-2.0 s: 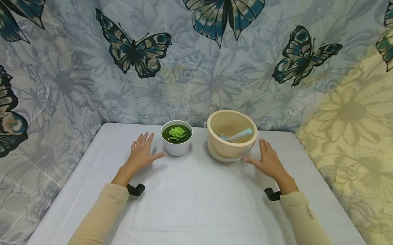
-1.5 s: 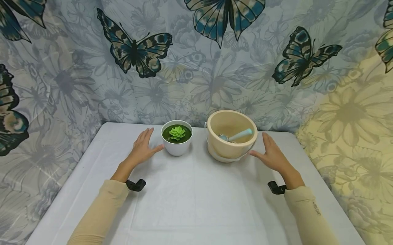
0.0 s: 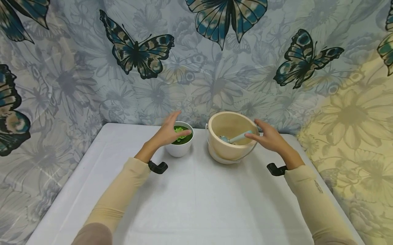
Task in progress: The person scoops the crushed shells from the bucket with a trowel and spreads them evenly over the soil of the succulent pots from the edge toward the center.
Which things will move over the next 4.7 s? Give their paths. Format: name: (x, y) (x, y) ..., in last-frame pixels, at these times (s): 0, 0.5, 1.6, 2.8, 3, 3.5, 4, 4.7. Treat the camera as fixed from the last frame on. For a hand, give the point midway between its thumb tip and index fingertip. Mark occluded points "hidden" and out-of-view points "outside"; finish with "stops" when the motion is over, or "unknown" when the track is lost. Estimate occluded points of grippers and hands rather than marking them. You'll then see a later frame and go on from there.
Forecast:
light blue trowel: (235, 140) (235, 140) (235, 139) (233, 134) (231, 133) (231, 129) (236, 130) (233, 127)
left hand: (191, 119) (204, 121) (221, 128) stops
right hand: (256, 126) (252, 128) (247, 134) (242, 129) (240, 126) (240, 122) (242, 122) (238, 117)

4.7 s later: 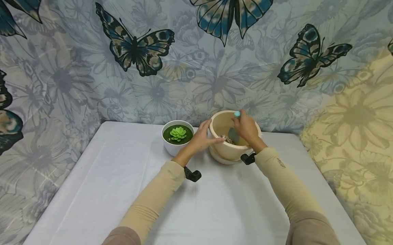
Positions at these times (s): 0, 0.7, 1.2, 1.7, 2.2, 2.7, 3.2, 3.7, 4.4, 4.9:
light blue trowel: (235, 127) (227, 127) (227, 128) (226, 128) (228, 128) (231, 128) (235, 129) (238, 127) (242, 125) (244, 125)
scoop of crushed shells: (228, 141) hidden hidden hidden hidden hidden hidden (222, 134) (226, 128) (227, 127)
right hand: (241, 117) (233, 119) (235, 119) (230, 121) (233, 118) (238, 117) (244, 117) (255, 114) (265, 113) (269, 113)

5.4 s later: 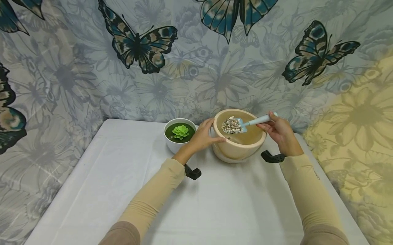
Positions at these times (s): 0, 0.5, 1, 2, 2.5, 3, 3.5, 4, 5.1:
light blue trowel: (248, 123) (249, 123) (249, 122) (242, 116) (233, 113) (223, 112) (214, 113) (208, 114) (197, 117)
scoop of crushed shells: (232, 125) (232, 125) (232, 124) (224, 118) (215, 116) (205, 115) (197, 116) (191, 117) (182, 122)
left hand: (226, 128) (226, 128) (223, 126) (208, 121) unknown
right hand: (275, 111) (277, 111) (277, 110) (270, 103) (261, 101) (249, 99) (240, 100) (233, 102) (221, 103)

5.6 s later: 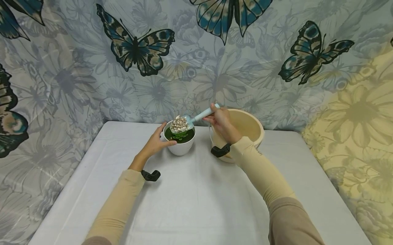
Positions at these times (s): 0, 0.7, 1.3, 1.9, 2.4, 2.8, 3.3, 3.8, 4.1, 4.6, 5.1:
right hand: (216, 105) (214, 104) (212, 103) (211, 103) (209, 103) (207, 104) (208, 105) (206, 108) (205, 108) (202, 107) (202, 106)

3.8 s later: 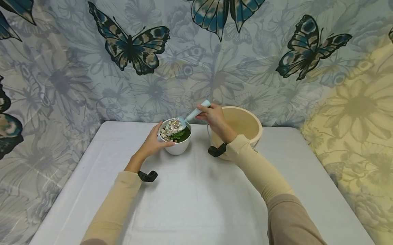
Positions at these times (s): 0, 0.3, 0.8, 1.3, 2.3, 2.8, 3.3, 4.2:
right hand: (203, 106) (203, 106) (199, 105) (199, 105) (198, 105) (198, 105) (195, 107) (195, 107)

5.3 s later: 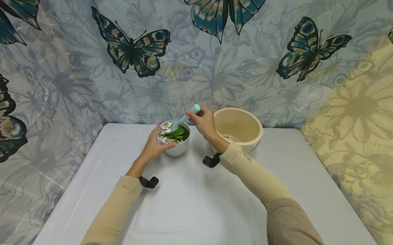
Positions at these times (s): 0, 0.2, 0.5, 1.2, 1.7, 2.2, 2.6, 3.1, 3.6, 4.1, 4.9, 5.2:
light blue trowel: (181, 120) (181, 120) (183, 118) (181, 120) (184, 119) (183, 118) (182, 119) (181, 118) (183, 117) (190, 117) (179, 120) (182, 118)
right hand: (193, 111) (193, 111) (194, 109) (192, 112) (196, 109) (194, 110) (193, 110) (192, 109) (194, 107) (205, 106) (192, 110) (197, 107)

